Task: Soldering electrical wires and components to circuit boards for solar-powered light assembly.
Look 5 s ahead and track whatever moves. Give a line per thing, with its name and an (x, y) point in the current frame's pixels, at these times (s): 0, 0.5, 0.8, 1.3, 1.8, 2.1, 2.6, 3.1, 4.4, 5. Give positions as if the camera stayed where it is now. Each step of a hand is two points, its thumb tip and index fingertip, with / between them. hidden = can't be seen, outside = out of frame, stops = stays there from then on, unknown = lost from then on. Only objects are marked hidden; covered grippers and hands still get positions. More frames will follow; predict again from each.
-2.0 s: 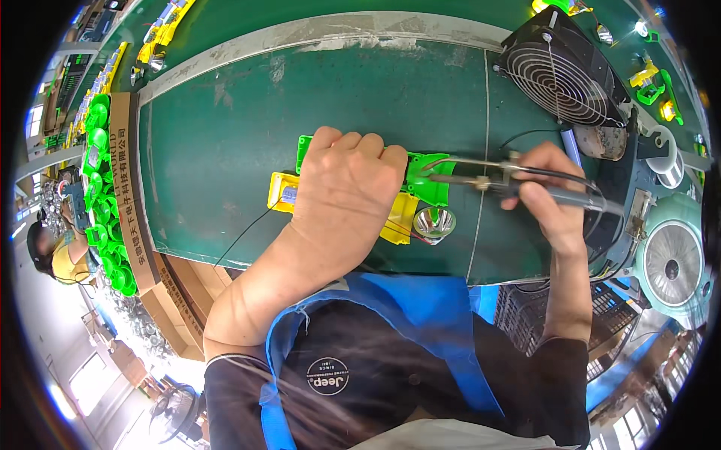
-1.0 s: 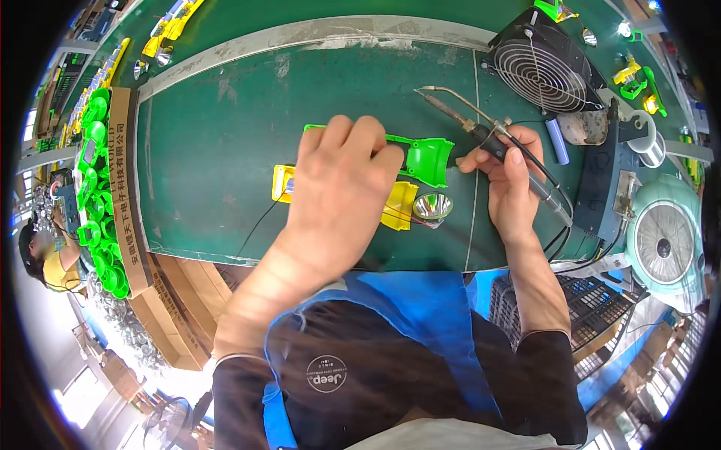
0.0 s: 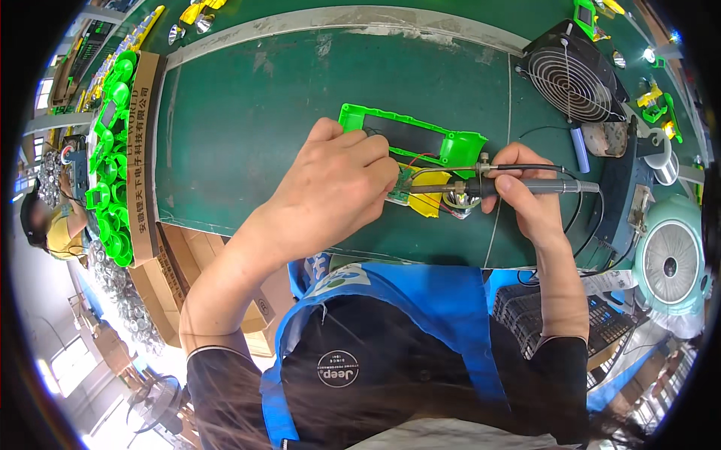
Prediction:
soldering iron with solder feed tube: (501, 187) (496, 195) (515, 198) (554, 190) (561, 184) (548, 186) (559, 186) (562, 171) (572, 189) (600, 201)
green solar panel housing: (412, 137) (412, 137) (412, 137) (417, 142) (398, 90) outside outside stops
yellow housing with circuit board and reflector: (385, 184) (388, 187) (386, 186) (389, 187) (383, 115) outside outside stops
green solar panel housing: hidden hidden hidden hidden hidden hidden hidden hidden (409, 114) (440, 171)
green solar panel housing: hidden hidden hidden hidden hidden hidden hidden hidden (427, 89) (426, 110)
green solar panel housing: hidden hidden hidden hidden hidden hidden hidden hidden (378, 55) (392, 61)
nested stack of green housings: hidden hidden hidden hidden hidden hidden (122, 77) (111, 88) (410, 28) (426, 28)
left hand: (374, 189)/(380, 187) (376, 187)/(380, 187) (376, 189)/(378, 187) (382, 139)/(389, 114) (360, 123)/(352, 86) outside (114, 136)/(102, 74) (119, 117)/(113, 69) (423, 97)/(425, 24) (409, 167)/(418, 154)
right hand: (495, 177)/(493, 173) (490, 185)/(492, 181) (523, 194)/(518, 184) (573, 192)/(560, 178) (582, 190)/(568, 174) (573, 192)/(557, 181) (580, 196)/(569, 176) (575, 173)/(565, 172) (595, 195)/(578, 176) (622, 218)/(606, 194)

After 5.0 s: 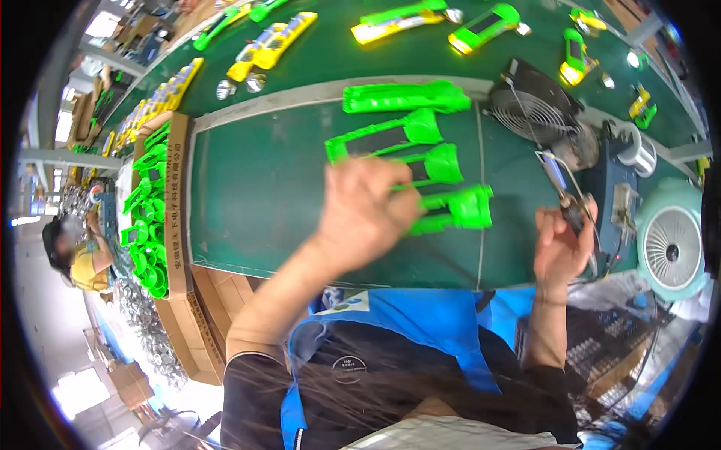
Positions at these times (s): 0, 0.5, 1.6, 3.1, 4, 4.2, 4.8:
soldering iron with solder feed tube: (575, 214) (468, 201) (523, 246) (487, 244) (501, 194) (473, 210) (505, 191)
green solar panel housing: (434, 214) (421, 222) (427, 182) (427, 182) (436, 183) (426, 189) (439, 199)
green solar panel housing: (406, 168) (405, 153) stops
yellow housing with circuit board and reflector: (285, 38) (300, 35) (399, 216) (393, 217) (383, 225) stops
left hand: (406, 212)/(409, 201) (300, 46)/(284, 29) (395, 205)/(407, 182) (394, 221)/(393, 215) (427, 190)/(424, 185) (377, 193)/(377, 193) (391, 191)/(390, 186)
right hand: (597, 223)/(580, 206) (477, 217)/(480, 194) (540, 254)/(534, 240) (490, 247)/(495, 237) (486, 208)/(502, 182) (453, 213)/(461, 192) (523, 186)/(511, 186)

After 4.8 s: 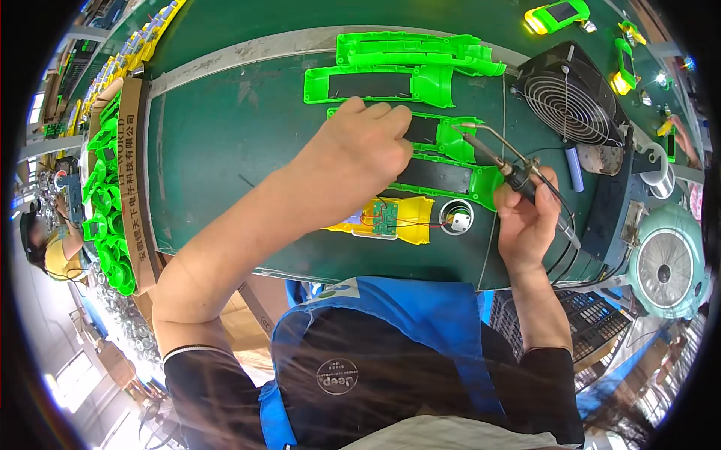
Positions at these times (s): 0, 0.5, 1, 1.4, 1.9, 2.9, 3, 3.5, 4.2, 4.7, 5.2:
soldering iron with solder feed tube: (522, 183) (513, 190) (491, 186) (489, 186) (523, 201) (501, 181) (526, 185) (526, 198) (549, 208) (543, 217) (542, 212)
green solar panel housing: (437, 177) (433, 168) (431, 175) (431, 175) (431, 175) (420, 184) stops
left hand: (382, 169)/(382, 164) (362, 178)/(371, 174) (379, 161)/(376, 164) (382, 164)/(378, 165) (377, 160)/(379, 161) (422, 196)/(427, 194) (420, 191)/(423, 194) (417, 185)/(414, 193) (415, 187)/(414, 194) (418, 188)/(416, 194) (415, 196)/(421, 194)
right hand: (546, 185)/(529, 178) (524, 190)/(520, 175) (484, 175)/(484, 173) (484, 178)/(486, 175) (533, 199)/(527, 185) (521, 185)/(507, 166) (546, 190)/(531, 173) (523, 192)/(521, 189) (562, 209)/(552, 193) (558, 220)/(549, 204) (559, 218)/(551, 200)

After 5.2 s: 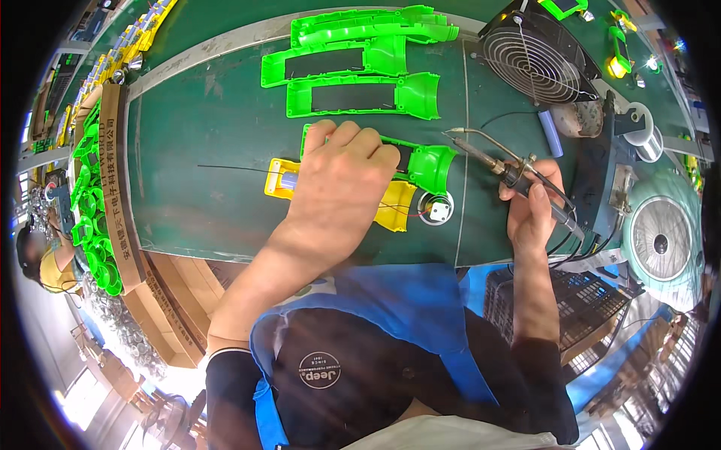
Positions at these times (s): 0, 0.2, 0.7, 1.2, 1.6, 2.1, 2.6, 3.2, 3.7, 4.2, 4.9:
soldering iron with solder feed tube: (518, 181) (521, 184) (488, 197) (464, 200) (470, 205) (508, 182) (460, 126) (467, 163) (459, 154) (459, 119) (469, 198)
green solar panel housing: (383, 157) (375, 156) (375, 156) (375, 156) (375, 156) (375, 156) (364, 200) outside outside outside hidden
green solar panel housing: (363, 97) (363, 97) (363, 97) (363, 97) (363, 97) (363, 97) (361, 103) (393, 130) (393, 132) (373, 104) (374, 101)
yellow housing with circuit board and reflector: (338, 193) (338, 193) (352, 199) (350, 202) (352, 202) (355, 204) (355, 224) outside outside stops
yellow housing with circuit board and reflector: hidden hidden hidden hidden hidden hidden (180, 4) (180, 4) (182, 2) (299, 177) (345, 161)
left hand: (378, 170)/(383, 167) (281, 218)/(284, 200) (333, 209)/(337, 204) (339, 208)/(345, 204) (344, 207)/(345, 206) (344, 208)/(344, 200) (318, 222)/(322, 186) outside (188, 15)/(179, 1) (315, 212)/(288, 132) (344, 155)/(344, 147)
right hand: (536, 186)/(527, 169) (543, 189)/(531, 172) (496, 190)/(486, 181) (457, 194)/(458, 184) (469, 202)/(467, 190) (528, 194)/(513, 164) (434, 121)/(448, 90) (439, 168)/(459, 139) (433, 168)/(450, 141) (435, 123)/(446, 93) (471, 194)/(472, 185)

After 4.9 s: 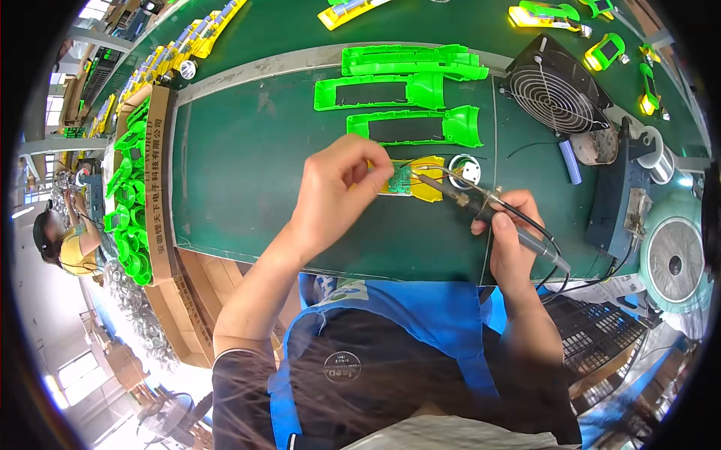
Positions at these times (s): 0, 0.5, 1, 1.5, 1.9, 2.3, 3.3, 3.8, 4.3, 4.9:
soldering iron with solder feed tube: (493, 218) (483, 221) (480, 222) (478, 219) (485, 217) (478, 219) (521, 179) (518, 162) (475, 167) (473, 157)
green solar panel housing: (413, 128) (413, 128) (413, 128) (413, 128) (413, 128) (413, 128) (413, 128) (413, 128) (415, 143) (420, 159)
yellow housing with circuit board and reflector: (385, 179) (374, 173) (375, 175) (375, 174) (375, 174) (376, 174) (377, 176) (347, 185) stops
right hand: (495, 213)/(496, 206) (477, 213)/(483, 206) (471, 222)/(482, 210) (471, 219)/(479, 208) (478, 216)/(486, 206) (470, 220)/(479, 209) (525, 192)/(537, 168) (515, 172)/(524, 147) (445, 167)/(455, 139) (462, 147)/(466, 147)

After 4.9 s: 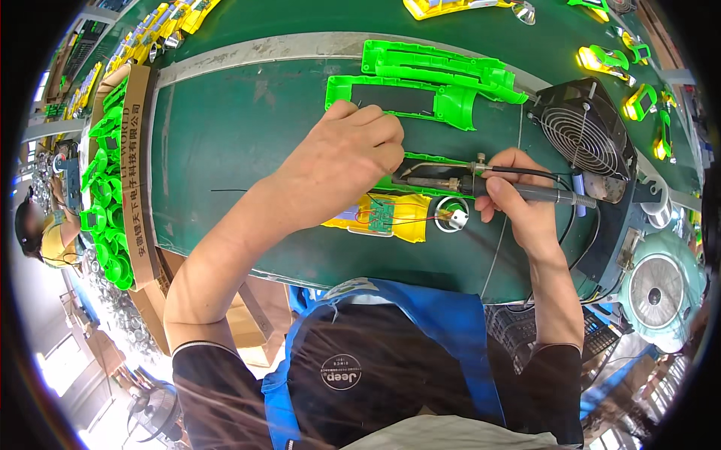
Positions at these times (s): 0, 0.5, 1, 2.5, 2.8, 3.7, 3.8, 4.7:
soldering iron with solder feed tube: (496, 188) (502, 195) (527, 205) (500, 197) (494, 198) (547, 210) (549, 210) (493, 175)
green solar panel housing: (434, 175) (434, 175) (434, 175) (434, 175) (434, 175) (434, 175) (434, 175) (414, 184)
left hand: (380, 167)/(382, 165) (382, 169)/(380, 169) (375, 166)/(378, 166) (377, 163)/(381, 162) (376, 166)/(381, 165) (372, 162)/(377, 164) (373, 164)/(376, 165) (423, 202)/(429, 201)
right hand: (487, 177)/(487, 174) (493, 185)/(493, 180) (535, 204)/(530, 193) (490, 187)/(491, 181) (486, 191)/(488, 183) (560, 209)/(550, 192) (562, 210)/(552, 194) (515, 174)/(497, 155)

